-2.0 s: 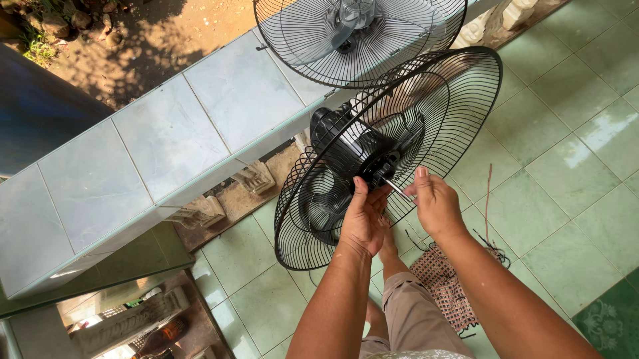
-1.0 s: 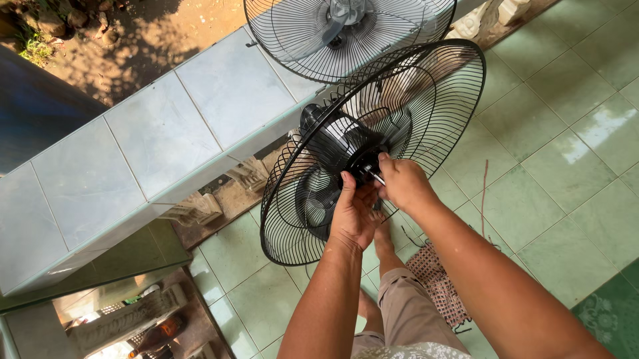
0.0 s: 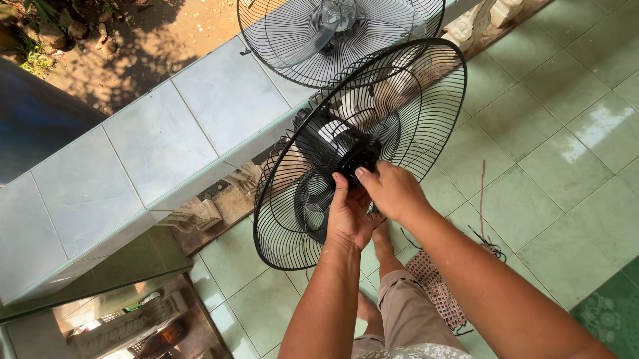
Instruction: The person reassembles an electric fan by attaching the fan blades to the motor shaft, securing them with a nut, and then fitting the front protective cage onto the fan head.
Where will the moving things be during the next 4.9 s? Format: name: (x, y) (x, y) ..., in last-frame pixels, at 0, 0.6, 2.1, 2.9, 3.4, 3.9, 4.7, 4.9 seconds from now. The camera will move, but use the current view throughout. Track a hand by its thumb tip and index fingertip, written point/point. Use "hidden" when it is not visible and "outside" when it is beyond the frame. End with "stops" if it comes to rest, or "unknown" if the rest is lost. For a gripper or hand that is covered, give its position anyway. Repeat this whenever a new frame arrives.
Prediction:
right hand: (362, 172)/(377, 179) (355, 174)/(373, 167) (357, 187)/(370, 157) (358, 191)/(373, 162) (364, 167)/(369, 189) (369, 179)/(380, 158) (370, 165)/(365, 186) (369, 170)/(381, 154)

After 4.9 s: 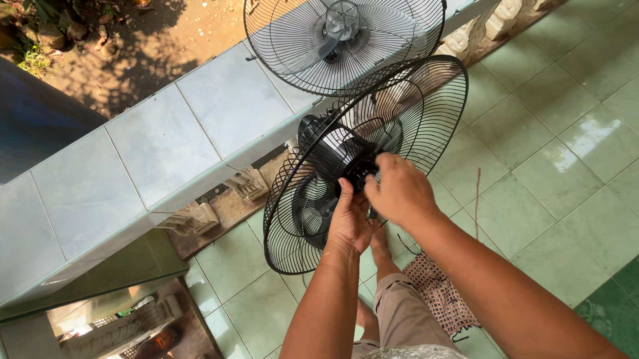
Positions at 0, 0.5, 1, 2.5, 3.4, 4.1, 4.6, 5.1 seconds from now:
black fan head with rear wire cage: (362, 163) (361, 165) (363, 166) (353, 164) (356, 163) (353, 164) (353, 169) (345, 168)
left hand: (340, 182)/(372, 183) (338, 182)/(371, 187) (338, 189)/(370, 188) (332, 180)/(368, 180) (333, 180)/(370, 193) (331, 179)/(369, 173) (330, 182)/(367, 175) (326, 181)/(359, 178)
right hand: (369, 176)/(382, 160) (363, 173)/(377, 177) (381, 171)/(376, 174) (352, 179)/(372, 178) (371, 165)/(367, 183) (355, 183)/(373, 169) (346, 181)/(367, 177) (345, 174)/(365, 176)

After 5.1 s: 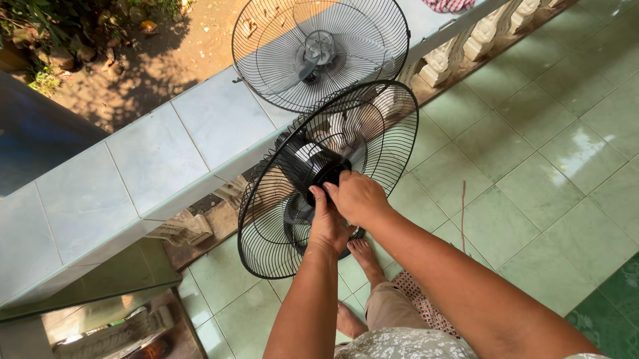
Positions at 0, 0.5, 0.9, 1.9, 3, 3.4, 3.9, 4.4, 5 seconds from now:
black fan head with rear wire cage: (329, 177) (337, 179) (345, 170) (345, 176) (343, 179) (350, 174) (364, 163) stops
black plastic locking nut: (334, 184) (342, 184) (342, 184) (342, 184) (348, 189) (352, 183) (365, 173) stops
translucent three-blade fan propeller: (319, 47) (319, 47) (319, 47) (319, 47) (319, 47) (319, 47) (319, 47) (332, 55) (330, 44)
left hand: (309, 189)/(343, 187) (301, 209)/(299, 195) (270, 193)/(261, 176) (336, 204)/(324, 190) (353, 199)/(354, 198) (366, 184)/(362, 178) (451, 43)/(436, 21) (408, 32)/(371, 46) (405, 35)/(378, 43)
right hand: (327, 183)/(347, 185) (421, 135)/(436, 108) (421, 106)/(420, 85) (372, 177)/(368, 173) (343, 182)/(369, 189) (375, 168)/(370, 165) (440, 18)/(426, 18) (384, 52)/(383, 43) (385, 39)/(378, 38)

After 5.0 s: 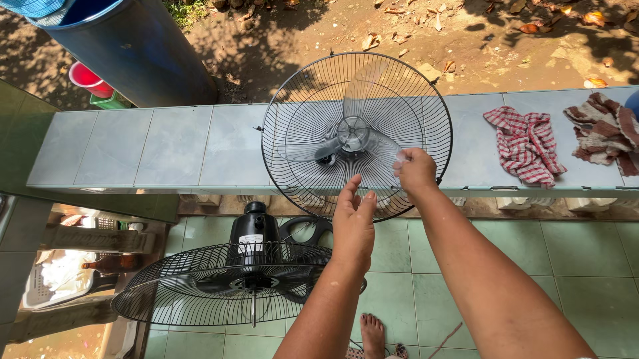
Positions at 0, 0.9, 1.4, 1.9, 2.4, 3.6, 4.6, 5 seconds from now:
translucent three-blade fan propeller: (352, 134) (337, 172) (266, 272) (248, 327) (300, 330) (325, 337) (275, 344) outside
left hand: (374, 194)/(360, 178) (303, 212)/(298, 177) (198, 326)/(219, 279) (179, 348)/(203, 318) (163, 333)/(181, 309) (219, 349)/(257, 319) outside/(252, 329) (247, 338)/(250, 338)
right hand: (403, 161)/(399, 155) (400, 228)/(396, 219) (305, 311)/(301, 285) (250, 353)/(252, 325) (307, 339)/(304, 321) (334, 354)/(333, 328) outside/(280, 343) outside

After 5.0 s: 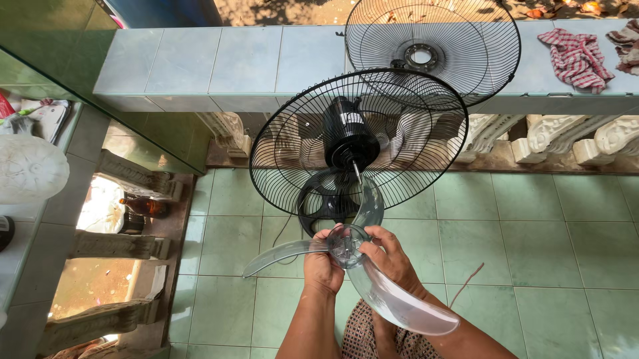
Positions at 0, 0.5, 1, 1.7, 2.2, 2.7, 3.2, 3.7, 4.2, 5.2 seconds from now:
translucent three-blade fan propeller: (347, 245) (362, 221) (367, 196) (365, 193) (362, 188) (366, 189) stops
left hand: (326, 231)/(329, 231) (346, 231)/(341, 217) (344, 211)/(343, 195) (347, 209)/(342, 190) (348, 204)/(343, 189) (347, 206)/(345, 181) (351, 198)/(350, 172) (352, 192)/(355, 170) (355, 188)/(358, 175) (349, 207)/(347, 189)
right hand: (367, 264)/(361, 250) (374, 230)/(379, 207) (378, 204)/(381, 183) (376, 202)/(378, 182) (375, 197)/(378, 180) (379, 197)/(382, 177) (378, 200)/(380, 181) (378, 199)/(380, 180) (377, 197)/(379, 177) (380, 194)/(382, 176)

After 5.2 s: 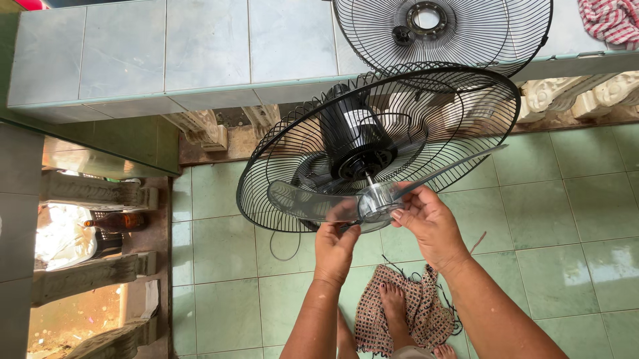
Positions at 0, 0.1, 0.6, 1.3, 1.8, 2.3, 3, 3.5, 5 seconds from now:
translucent three-blade fan propeller: (379, 202) (380, 202) (377, 202) (376, 198) (377, 192) (378, 190) stops
left hand: (359, 227)/(354, 204) (368, 227)/(357, 202) (371, 227)/(357, 203) (368, 219)/(355, 195) (370, 206)/(357, 181) (375, 207)/(363, 180) (311, 91)/(313, 58) (301, 83)/(309, 68) (280, 92)/(290, 80)
right hand: (396, 212)/(395, 188) (396, 209)/(395, 186) (393, 213)/(393, 187) (389, 210)/(388, 192) (378, 205)/(363, 213) (379, 206)/(366, 218) (361, 204)/(398, 175) (377, 203)/(389, 192) (376, 230)/(370, 221)

